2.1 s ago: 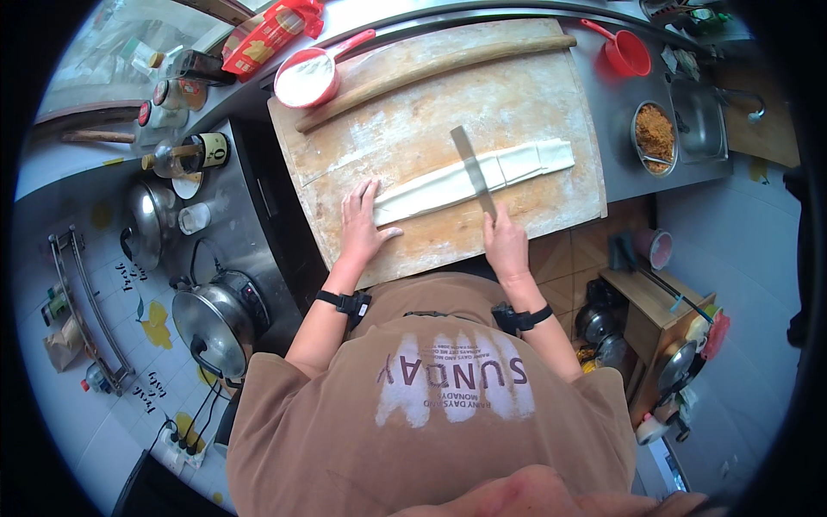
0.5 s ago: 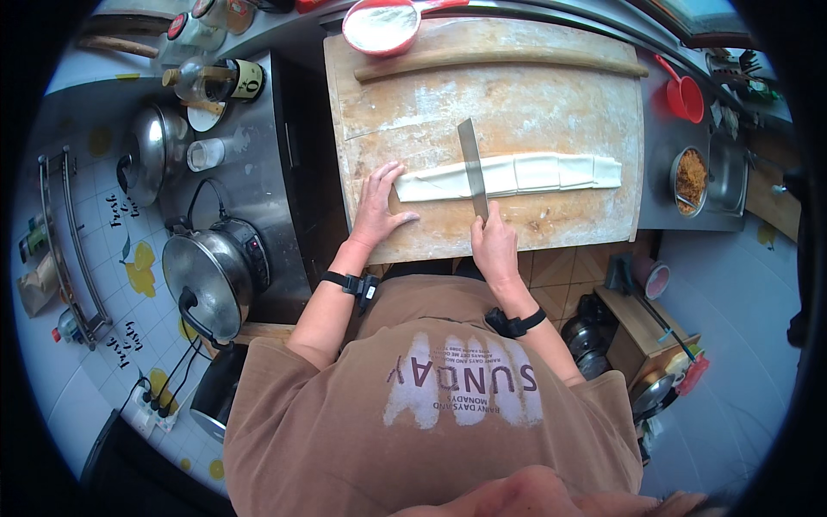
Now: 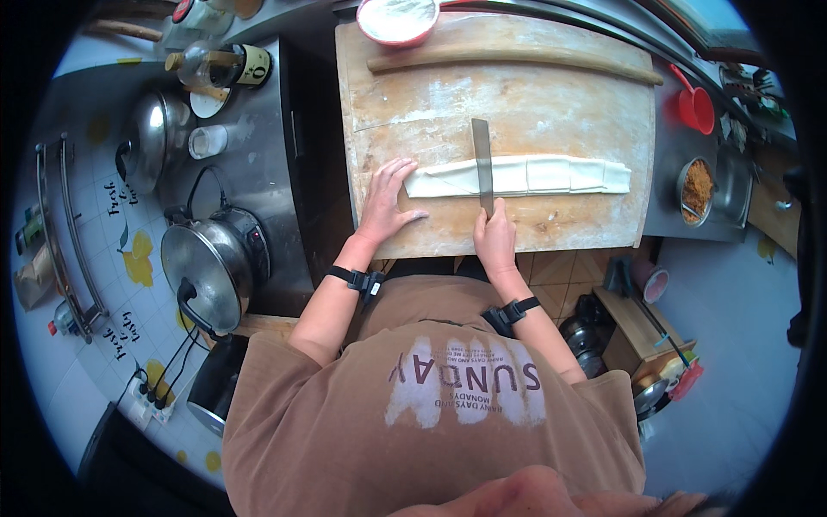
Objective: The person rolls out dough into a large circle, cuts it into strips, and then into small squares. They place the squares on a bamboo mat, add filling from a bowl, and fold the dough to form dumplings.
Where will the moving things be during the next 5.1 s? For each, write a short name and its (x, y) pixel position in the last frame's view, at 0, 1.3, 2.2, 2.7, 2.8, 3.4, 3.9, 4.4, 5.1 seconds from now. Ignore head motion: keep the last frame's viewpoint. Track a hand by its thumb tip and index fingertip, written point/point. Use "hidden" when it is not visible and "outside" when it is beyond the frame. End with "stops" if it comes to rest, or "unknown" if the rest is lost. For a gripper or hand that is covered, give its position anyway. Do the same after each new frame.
cleaver with wooden handle: (485, 168) (467, 162) (606, 110) stops
folded dough strip: (548, 174) (548, 174) (548, 174) (507, 162) (509, 168) (488, 203) (504, 208) (533, 207) (514, 192)
folded dough strip: (508, 174) (508, 174) (508, 174) (488, 116) (484, 109) stops
folded dough strip: (587, 176) (587, 176) (575, 165) (599, 140) stops
folded dough strip: (448, 180) (448, 180) (418, 122) (430, 126) stops
folded dough strip: (616, 178) (616, 178) (617, 173) (625, 161) stops
small dough scrap: (413, 185) (393, 120) (443, 73) stops
left hand: (425, 214)/(416, 164) (399, 133)/(388, 124) (468, 138)/(464, 103) (487, 134)/(484, 99) (492, 145)/(487, 117) (481, 180)/(535, 172) (518, 175)/(562, 179) (540, 170)/(590, 181) (389, 160)/(432, 177)
right hand: (484, 212)/(491, 209) (466, 208)/(472, 199) (572, 183)/(564, 153) (532, 169)/(541, 151) (536, 172)/(546, 159) (536, 229)/(549, 213) (537, 220)/(551, 215) (564, 208)/(572, 206) (618, 189)/(622, 185)

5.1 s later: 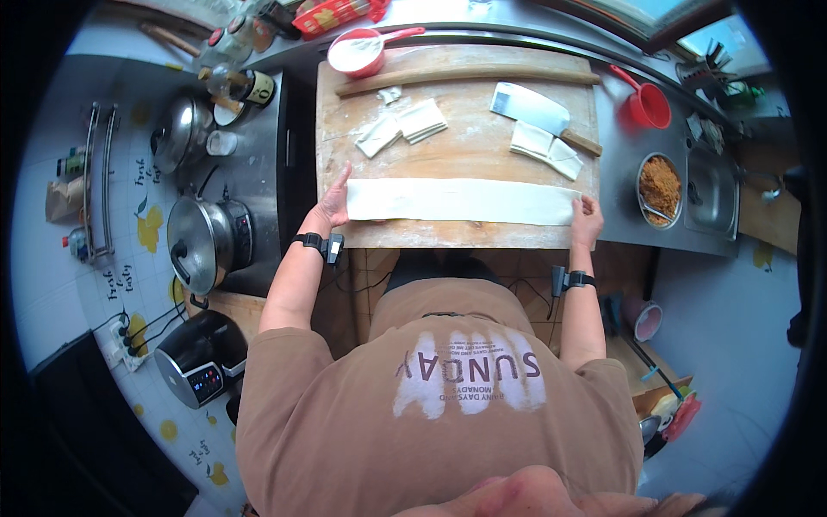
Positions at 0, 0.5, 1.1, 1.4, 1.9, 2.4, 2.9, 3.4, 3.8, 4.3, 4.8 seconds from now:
folded dough strip: (421, 120) (421, 120) (435, 130) (465, 150) (469, 203) (512, 210) (509, 211) (506, 212) (506, 212) (473, 209) (468, 210)
left hand: (345, 161)/(386, 183) (367, 196)/(368, 203) (407, 199)/(409, 204) (428, 182)/(450, 192) (455, 163)/(499, 165) (494, 170)/(528, 190) (490, 171)/(527, 189) (492, 171)/(527, 189) (488, 171)/(523, 189) (394, 174)/(426, 189) (390, 206)/(387, 211)
right hand: (575, 199)/(581, 196) (590, 200)/(598, 189) (442, 133)/(447, 113) (463, 148)/(468, 140) (485, 202)/(493, 192) (559, 208)/(567, 204) (570, 211)/(580, 208) (569, 210)/(578, 210) (567, 209)/(576, 191) (564, 208)/(577, 188) (560, 184)/(563, 170)

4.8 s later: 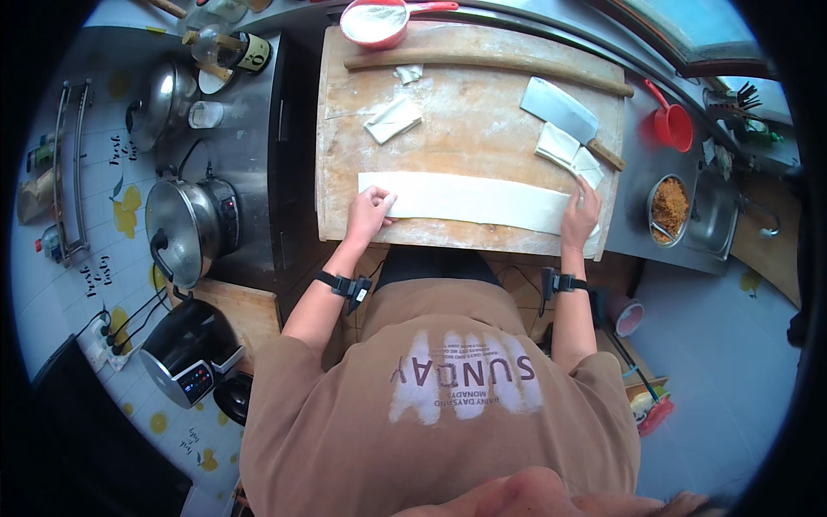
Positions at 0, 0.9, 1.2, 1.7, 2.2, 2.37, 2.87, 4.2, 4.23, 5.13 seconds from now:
folded dough strip: (473, 200) (433, 190) (433, 190) (433, 190) (433, 190) (433, 190) (433, 190) hidden hidden hidden
folded dough strip: (557, 145) (526, 149) (477, 197) (492, 218) (545, 210) (544, 207) (532, 208) (454, 197) (451, 195) (480, 203)
folded dough strip: (393, 120) (393, 120) (393, 120) (393, 120) (393, 120) (393, 120) (393, 120) (393, 120) (393, 120) (434, 182)
left hand: (395, 195)/(391, 199) (470, 182)/(498, 210) (452, 160)/(505, 167) (484, 180)/(520, 196) (519, 177)/(539, 197) (523, 184)/(530, 196) (508, 190)/(506, 191) (385, 172)/(381, 174) (385, 172)/(382, 173) (404, 143)/(463, 145)
right hand: (576, 191)/(581, 178) (542, 156)/(536, 148) (510, 214)/(507, 206) (507, 221)/(512, 218) (581, 219)/(580, 220) (588, 219)/(588, 219) (569, 216)/(582, 196) (426, 131)/(442, 125) (422, 128)/(440, 124) (477, 193)/(471, 177)

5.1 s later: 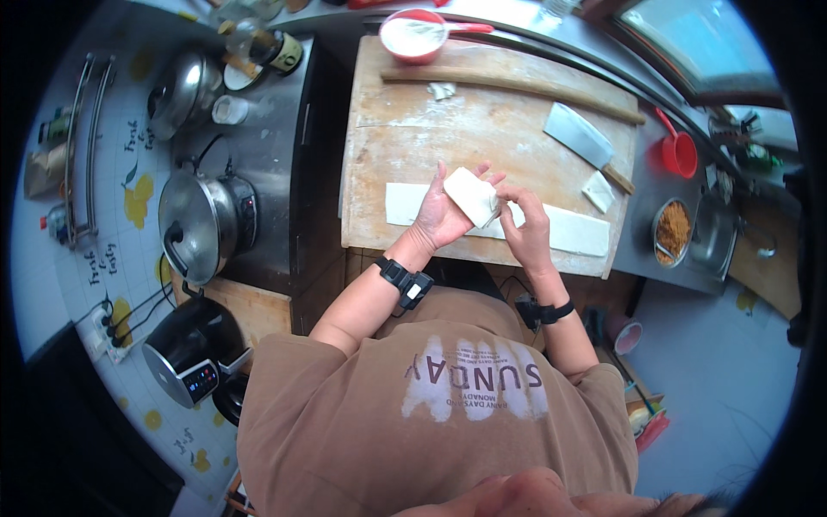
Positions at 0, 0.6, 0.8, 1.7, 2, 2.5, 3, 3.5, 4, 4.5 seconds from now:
folded dough strip: (472, 196) (571, 255) (593, 244) (613, 239) (625, 235) (642, 266) (642, 266) (642, 266) hidden hidden
folded dough strip: (598, 191) (598, 191) (598, 191) (598, 191) (598, 191) (576, 184) (543, 217) (545, 242) (575, 231) (560, 229)
left hand: (437, 157)/(491, 164) (533, 224)/(536, 226) (530, 223)/(525, 219) (486, 211)/(473, 210) (485, 219)/(469, 221) (503, 208)/(500, 224) (517, 189)/(545, 198) (522, 208)/(543, 218) (520, 211)/(517, 209) (500, 222)/(496, 221)
right hand: (502, 209)/(499, 194) (567, 239)/(565, 238) (603, 239)/(602, 235) (613, 242)/(614, 237) (608, 231)/(613, 224) (587, 190)/(587, 186) (547, 235)/(553, 223) (541, 237)/(553, 236) (611, 243)/(617, 237) (607, 188)/(613, 176)

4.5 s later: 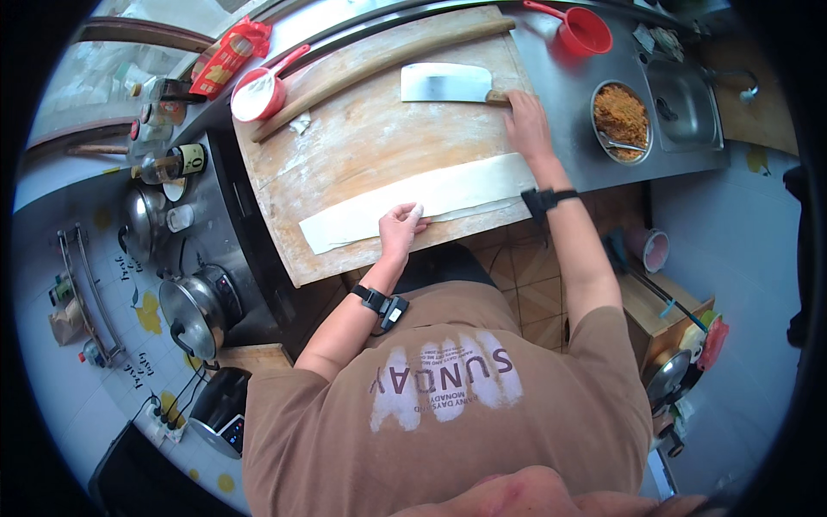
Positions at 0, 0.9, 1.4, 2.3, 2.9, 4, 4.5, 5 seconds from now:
cleaver with wooden handle: (459, 85) (542, 174) (530, 176) (586, 207) (514, 186) (509, 187) (480, 189) (481, 188)
folded dough strip: (472, 185) (449, 188) stops
triangular dough trimmings: hidden (549, 170) (549, 170) (494, 96) (481, 86) stops
left hand: (420, 206)/(419, 205) (498, 197)/(504, 191) (511, 196)/(513, 188) (469, 102)/(480, 92) (298, 199)/(290, 172) (291, 210)/(288, 171) stops
right hand: (514, 114)/(510, 100) (555, 208)/(561, 207) (539, 208)/(547, 207) (578, 239)/(577, 242) (517, 224)/(525, 224) (509, 217)/(517, 221) (488, 224)/(498, 228) (487, 223)/(498, 227)

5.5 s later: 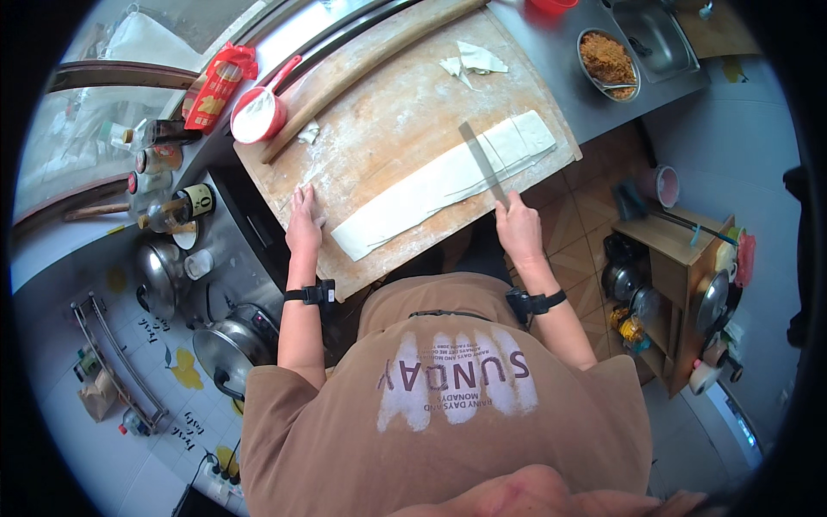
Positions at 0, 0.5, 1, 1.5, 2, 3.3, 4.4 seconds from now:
cleaver with wooden handle: (485, 165) (477, 168) (478, 167) (447, 180) (445, 178) (401, 206) (368, 227)
left hand: (320, 222)/(309, 183) (320, 221)/(311, 182) (322, 221)/(309, 185) (320, 235)/(302, 202) (321, 233)/(303, 199) (324, 234)/(304, 201) (337, 242)/(332, 234)
right hand: (500, 201)/(508, 202) (488, 205)/(497, 205) (482, 201)/(493, 198) (466, 216)/(476, 214) (458, 215)/(466, 212) (424, 240)/(431, 235) (387, 264)/(391, 249)

